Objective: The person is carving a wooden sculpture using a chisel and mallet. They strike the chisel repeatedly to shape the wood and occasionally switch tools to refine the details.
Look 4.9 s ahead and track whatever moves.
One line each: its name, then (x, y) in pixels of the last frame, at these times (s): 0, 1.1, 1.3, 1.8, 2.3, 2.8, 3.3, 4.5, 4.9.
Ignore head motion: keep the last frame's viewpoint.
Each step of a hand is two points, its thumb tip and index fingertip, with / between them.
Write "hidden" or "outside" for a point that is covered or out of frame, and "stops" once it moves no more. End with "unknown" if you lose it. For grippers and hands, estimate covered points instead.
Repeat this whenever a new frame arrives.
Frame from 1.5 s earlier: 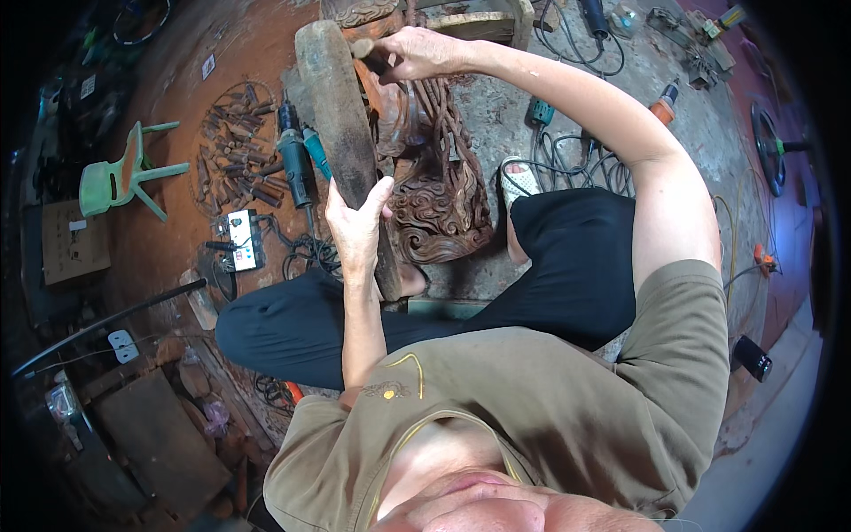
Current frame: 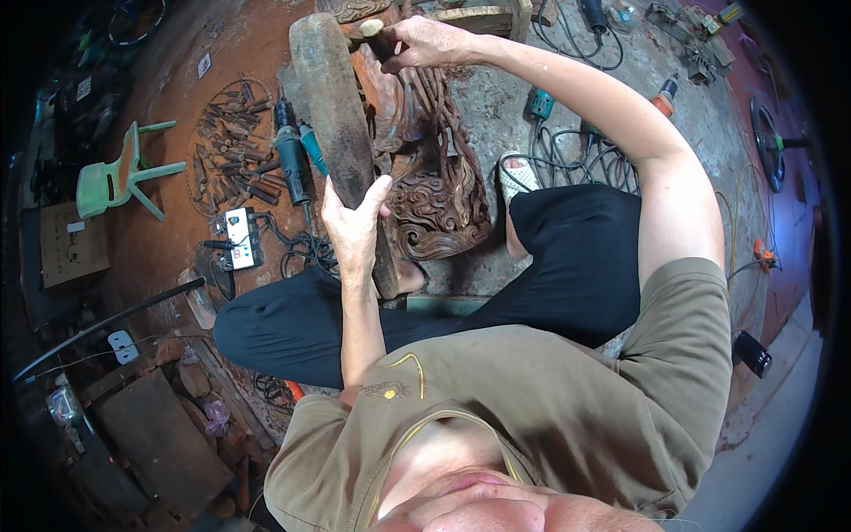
long wooden mallet: (343, 136) (347, 133) (341, 132) (336, 134) (347, 133) (336, 139) (309, 146) (341, 138) (334, 140)
wooden-handled chisel: (380, 43) (378, 83) (372, 86) (376, 57) (377, 87) (381, 57) (381, 76) (383, 60) (379, 79)
left hand: (385, 177)/(362, 162) (388, 177)/(359, 160) (387, 176)/(359, 161) (380, 176)/(357, 162) (388, 176)/(362, 161) (376, 180)/(350, 165) (354, 180)/(331, 166) (378, 180)/(354, 165) (374, 179)/(350, 163)
right hand: (383, 70)/(383, 52) (384, 104)/(362, 79) (386, 106)/(365, 80) (383, 87)/(381, 63) (386, 109)/(369, 82) (380, 83)/(373, 57) (384, 101)/(371, 67) (388, 83)/(377, 55) (383, 106)/(377, 77)

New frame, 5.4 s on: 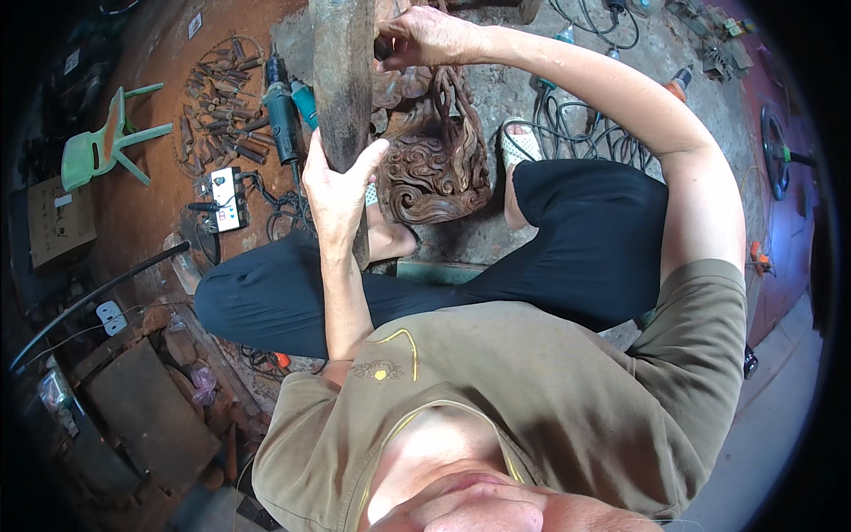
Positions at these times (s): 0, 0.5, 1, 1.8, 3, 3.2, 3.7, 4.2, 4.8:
long wooden mallet: (343, 98) (338, 106) (333, 103) (322, 105) (329, 95) stops
wooden-handled chisel: (383, 47) (383, 22) (392, 32) (403, 29) (433, 11) (451, 40) (447, 24) (397, 4) (377, 21)
right hand: (387, 68)/(379, 48) (385, 43)/(389, 24) (388, 60)/(389, 35) (401, 49)/(393, 33) (420, 24)/(402, 4) (433, 46)/(414, 33) (433, 39)/(417, 26) (403, 17)/(378, 5) (395, 29)/(365, 20)

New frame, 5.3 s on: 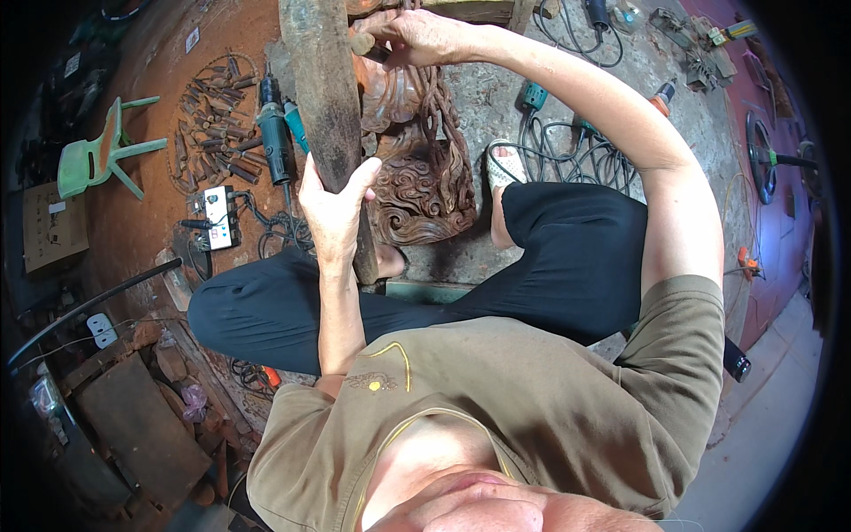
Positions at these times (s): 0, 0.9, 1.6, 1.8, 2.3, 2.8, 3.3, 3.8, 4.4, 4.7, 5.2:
long wooden mallet: (328, 112) (328, 113) (332, 114) (346, 113) (339, 113) (335, 114) (345, 111) (335, 113) (346, 113) (345, 111) (330, 113)
wooden-handled chisel: (372, 49) (375, 57) (375, 61) (382, 61) (390, 61) (389, 56) (383, 63) (391, 67) (383, 69) (381, 87) (381, 64)
right hand: (386, 54)/(354, 39) (387, 64)/(376, 51) (388, 70)/(372, 54) (384, 76)/(372, 54) (387, 76)/(388, 58) (392, 68)/(390, 53) (383, 80)/(395, 57) (394, 84)/(386, 64) (388, 86)/(388, 61) (392, 95)/(379, 80) (384, 84)/(389, 64)

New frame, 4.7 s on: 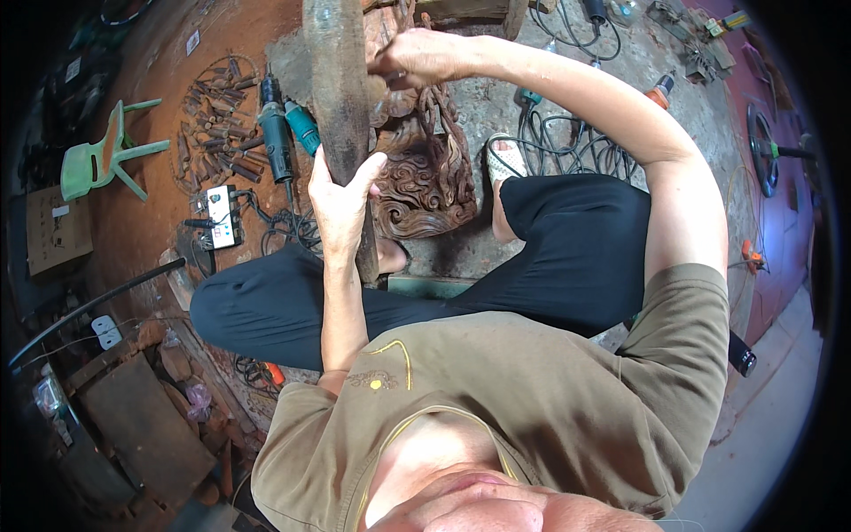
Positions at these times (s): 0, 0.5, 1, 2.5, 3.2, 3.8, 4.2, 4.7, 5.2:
long wooden mallet: (343, 106) (328, 109) (332, 108) (333, 109) (338, 110) (344, 108) (325, 109) (329, 108) (347, 109)
wooden-handled chisel: (379, 82) (378, 60) (378, 67) (377, 61) (377, 64) (379, 68) (372, 67) (377, 70) (381, 73)
right hand: (390, 91)/(376, 76) (382, 80)/(386, 60) (387, 80)/(377, 58) (385, 81)/(383, 57) (385, 79)/(384, 64) (385, 86)/(374, 66) stops

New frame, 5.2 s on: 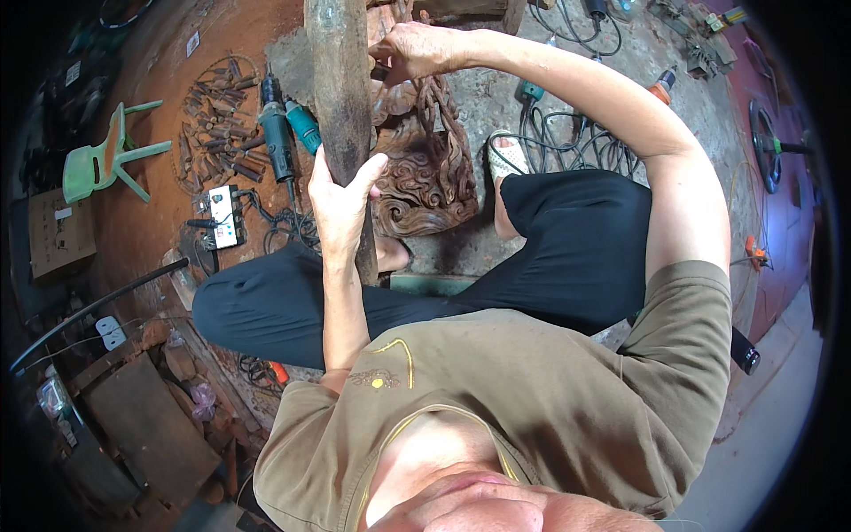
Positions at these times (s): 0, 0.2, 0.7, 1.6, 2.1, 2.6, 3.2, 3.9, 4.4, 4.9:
long wooden mallet: (344, 108) (334, 108) (327, 110) (335, 108) (321, 108) (332, 107) (292, 108) (279, 98) (293, 101) (301, 106)
wooden-handled chisel: (379, 70) (377, 93) (373, 69) (374, 74) (369, 79) (373, 76) (367, 70) (376, 58) (376, 67) (383, 71)
left hand: (380, 156)/(354, 136) (375, 155)/(349, 137) (373, 156)/(347, 140) (379, 154)/(354, 136) (365, 154)/(341, 137) (374, 157)/(349, 138) (324, 173)/(305, 153) (292, 146)/(273, 109) (299, 149)/(282, 112) (306, 155)/(286, 109)

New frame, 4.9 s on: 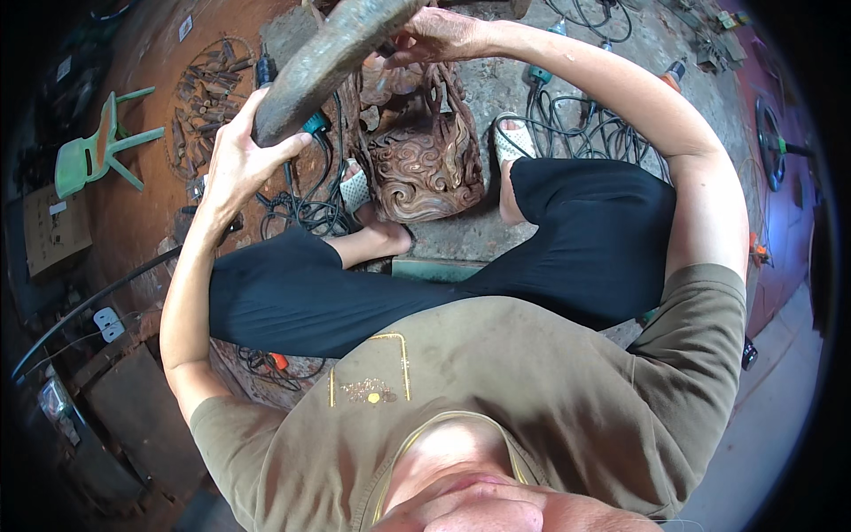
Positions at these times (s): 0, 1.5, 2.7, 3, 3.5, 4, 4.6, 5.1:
long wooden mallet: (298, 88) (263, 92) (279, 99) (283, 101) (256, 103) (276, 107) (204, 107) (200, 201)
wooden-handled chisel: (384, 51) (374, 63) (381, 62) (385, 65) (400, 54) (390, 59) (496, 61) (593, 82)
left hand: (303, 139)/(281, 91) (281, 139)/(258, 98) (288, 147)/(265, 98) (291, 150)/(268, 100) (273, 147)/(244, 101) (289, 150)/(264, 99) (233, 119)/(217, 94) (219, 84)/(202, 78)
right hand: (390, 67)/(387, 52) (395, 81)/(392, 65) (396, 90)/(376, 67) (398, 90)/(382, 72) (404, 81)/(386, 64) (402, 88)/(388, 69) (481, 26)/(475, 12) (573, 87)/(569, 79)

